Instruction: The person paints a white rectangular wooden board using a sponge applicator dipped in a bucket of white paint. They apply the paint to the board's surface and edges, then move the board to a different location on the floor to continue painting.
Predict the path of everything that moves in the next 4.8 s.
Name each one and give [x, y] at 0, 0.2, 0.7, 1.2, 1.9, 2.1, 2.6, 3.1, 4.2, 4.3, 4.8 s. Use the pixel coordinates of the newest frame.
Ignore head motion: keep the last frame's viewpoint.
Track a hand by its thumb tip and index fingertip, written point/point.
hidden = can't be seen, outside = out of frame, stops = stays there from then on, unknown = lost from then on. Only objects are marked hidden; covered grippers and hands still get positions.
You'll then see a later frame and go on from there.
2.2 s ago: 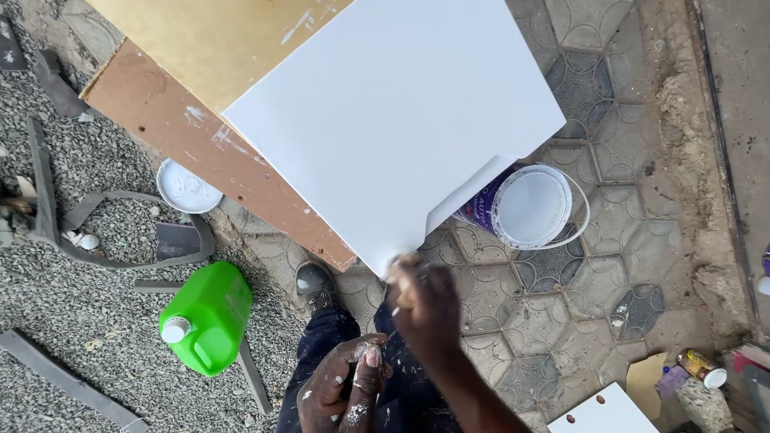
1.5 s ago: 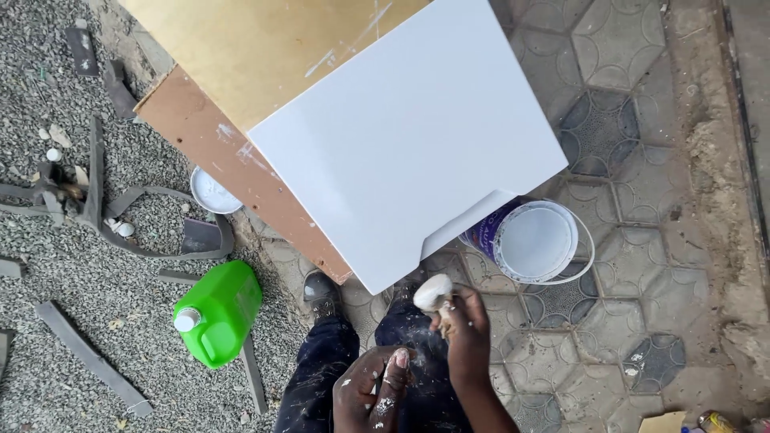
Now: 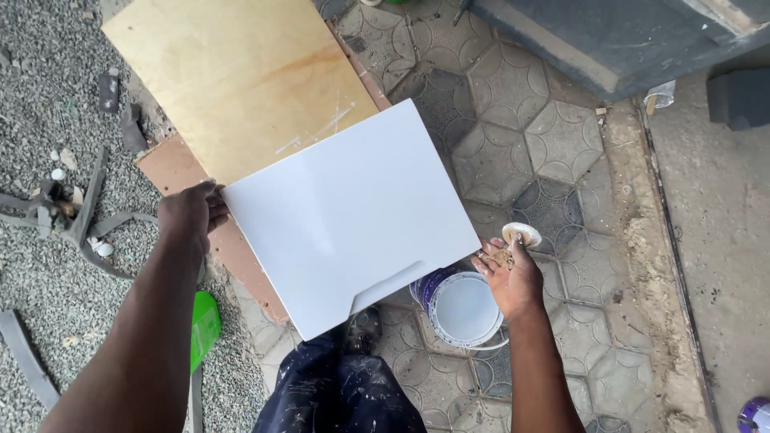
white sponge applicator: [521, 236] [530, 237] [710, 297] outside outside outside outside outside outside stops
white rectangular board with handle recess: [350, 214] [354, 221] [433, 294] outside outside outside outside [668, 103] [522, 65] stops
left hand: [215, 182]/[219, 189] [211, 188]/[216, 195] [253, 256]/[270, 266] [473, 339]/[493, 375] [605, 404]/[651, 428] [606, 368]/[640, 377] [598, 305]/[637, 308] [588, 230]/[626, 207] [516, 143]/[530, 127] [518, 142]/[532, 123] [503, 135]/[538, 128]
right hand: [520, 237]/[494, 238] [525, 238]/[501, 239] [702, 305]/[657, 292] outside outside outside outside outside outside outside outside

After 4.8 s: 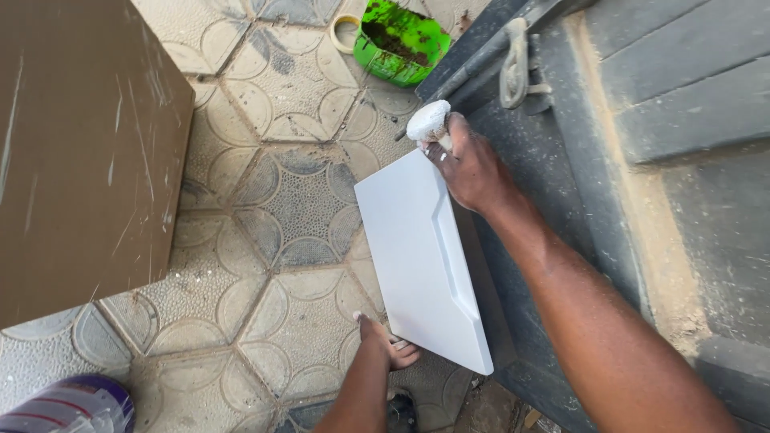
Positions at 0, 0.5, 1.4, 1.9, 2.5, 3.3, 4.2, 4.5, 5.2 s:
white sponge applicator: [428, 123] [445, 120] [427, 134] [410, 146] [461, 293] [466, 351] [471, 416] outside [468, 413]
white rectangular board with handle recess: [420, 255] [419, 262] [410, 266] [417, 267] [414, 255] [413, 257] [413, 257] [421, 257] [435, 260]
left hand: [353, 315]/[398, 341] [371, 125]/[380, 138] [369, 111]/[394, 135] [374, 116]/[397, 141] [384, 126]/[399, 148] [386, 137]/[407, 157] [389, 146]/[408, 162] [406, 145]/[429, 164] [443, 148]/[444, 137]
right hand: [423, 143]/[438, 130] [427, 127]/[429, 135] [431, 130]/[430, 118] [411, 137]/[414, 140] [468, 292]/[466, 281] [467, 364]/[470, 354] [478, 430]/[476, 408] [476, 426]/[484, 382] [490, 404]/[495, 362]

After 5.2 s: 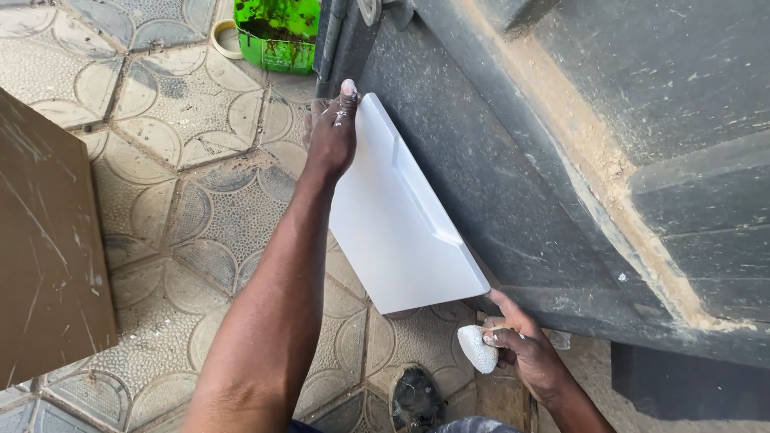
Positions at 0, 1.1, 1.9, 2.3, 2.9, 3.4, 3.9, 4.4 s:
white sponge applicator: [478, 348] [490, 285] [497, 319] [421, 241] outside hidden hidden hidden
left hand: [345, 88]/[352, 89] [329, 80]/[351, 79] [336, 64]/[323, 103] [293, 177]/[318, 211] unknown
right hand: [493, 329]/[487, 291] [501, 292]/[498, 278] [498, 315]/[497, 304] [446, 235]/[432, 229] unknown

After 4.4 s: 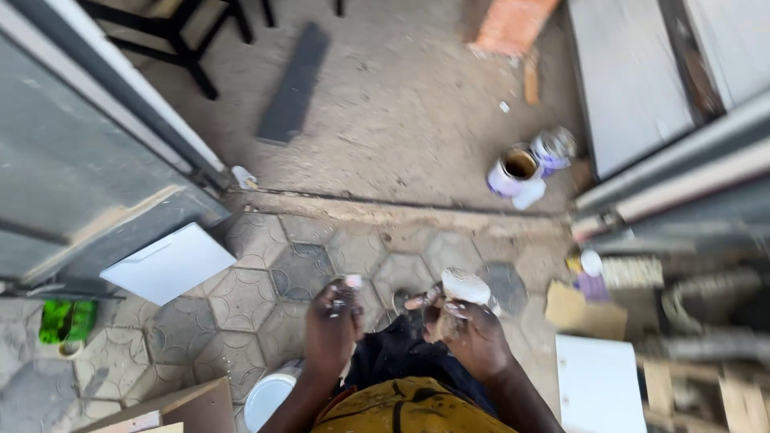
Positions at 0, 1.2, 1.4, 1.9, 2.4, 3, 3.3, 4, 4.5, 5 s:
white sponge applicator: [464, 289] outside outside [667, 404] [618, 384] [612, 385] [603, 386] [555, 389] outside [261, 382]
white rectangular board with handle recess: [598, 385] [598, 385] [598, 385] [598, 385] [596, 377] [589, 381] [590, 383] [525, 354] [381, 407] outside
left hand: [351, 289]/[358, 280] [706, 431]/outside [701, 413]/[691, 389] [658, 373]/[651, 374] [595, 374]/[594, 378] [596, 386]/[587, 388] [593, 388]/[582, 390] [469, 359]/[489, 356] outside outside
right hand: [450, 304]/[431, 303] outside outside [655, 395]/[653, 403] [612, 382]/[629, 389] [621, 389]/[623, 389] [612, 389]/[608, 391] [553, 378]/[550, 377] outside [258, 402]/[263, 384]

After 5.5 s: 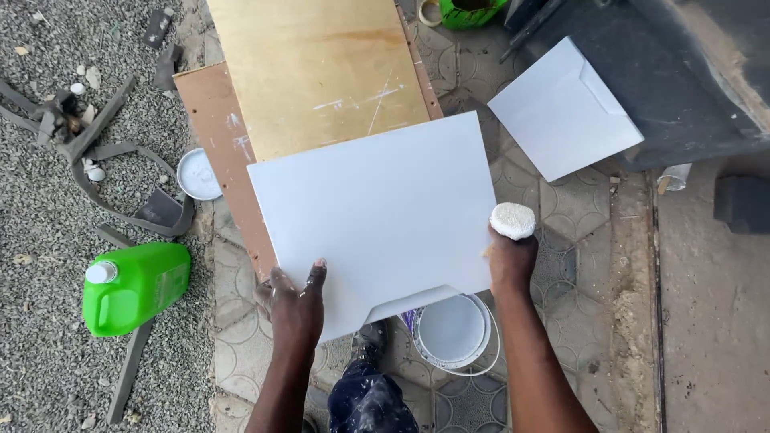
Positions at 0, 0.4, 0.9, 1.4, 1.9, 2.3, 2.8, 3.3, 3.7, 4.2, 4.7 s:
white sponge applicator: [513, 221] [505, 225] [533, 264] [410, 186] [294, 216] [465, 145] [515, 142] [587, 293] [460, 329] [461, 332] [452, 321]
white rectangular board with handle recess: [375, 223] [372, 214] [374, 208] stops
left hand: [318, 263]/[273, 270] [322, 263]/[284, 270] [330, 320]/[334, 339] [279, 183]/[306, 200] [194, 164]/[212, 165] [243, 153]/[262, 161] [283, 155]/[294, 154] [333, 180]/[343, 190] [392, 299]/[404, 311] [408, 285]/[423, 298] [418, 336]/[419, 341]
right hand: [489, 222]/[498, 224] [484, 229]/[492, 230] [510, 253]/[516, 247] [408, 183]/[365, 179] [285, 223]/[250, 210] [459, 133]/[449, 103] [512, 129]/[497, 99] [578, 272]/[572, 249] [442, 313]/[444, 297] [472, 353]/[471, 325] [448, 321]/[453, 315]

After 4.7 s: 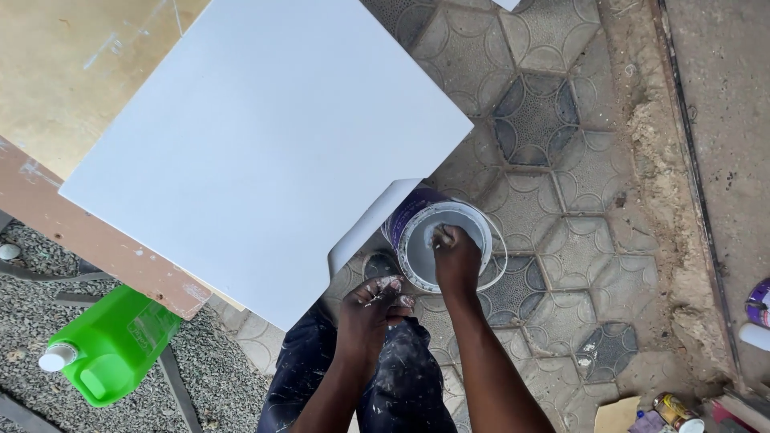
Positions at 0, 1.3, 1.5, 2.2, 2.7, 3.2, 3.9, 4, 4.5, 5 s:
white sponge applicator: [440, 236] [419, 254] [434, 252] [414, 265] [418, 266] [437, 226] [433, 244] [430, 246] [420, 260] [421, 242]
left hand: [396, 282]/[401, 284] [386, 292]/[381, 276] [385, 274]/[380, 270] [375, 273]/[392, 268] [362, 272]/[391, 269] [369, 280]/[386, 277] [383, 282]/[385, 281] [387, 284]/[388, 278] [392, 277]/[396, 283] [352, 237]/[359, 258]
right hand: [435, 238]/[439, 228] [430, 245]/[424, 244] [445, 246]/[442, 250] [420, 259]/[418, 256] [430, 267]/[423, 261] [435, 226]/[434, 224] [446, 239]/[450, 240] [443, 246]/[447, 244] [424, 248]/[424, 248] [438, 254]/[434, 229]

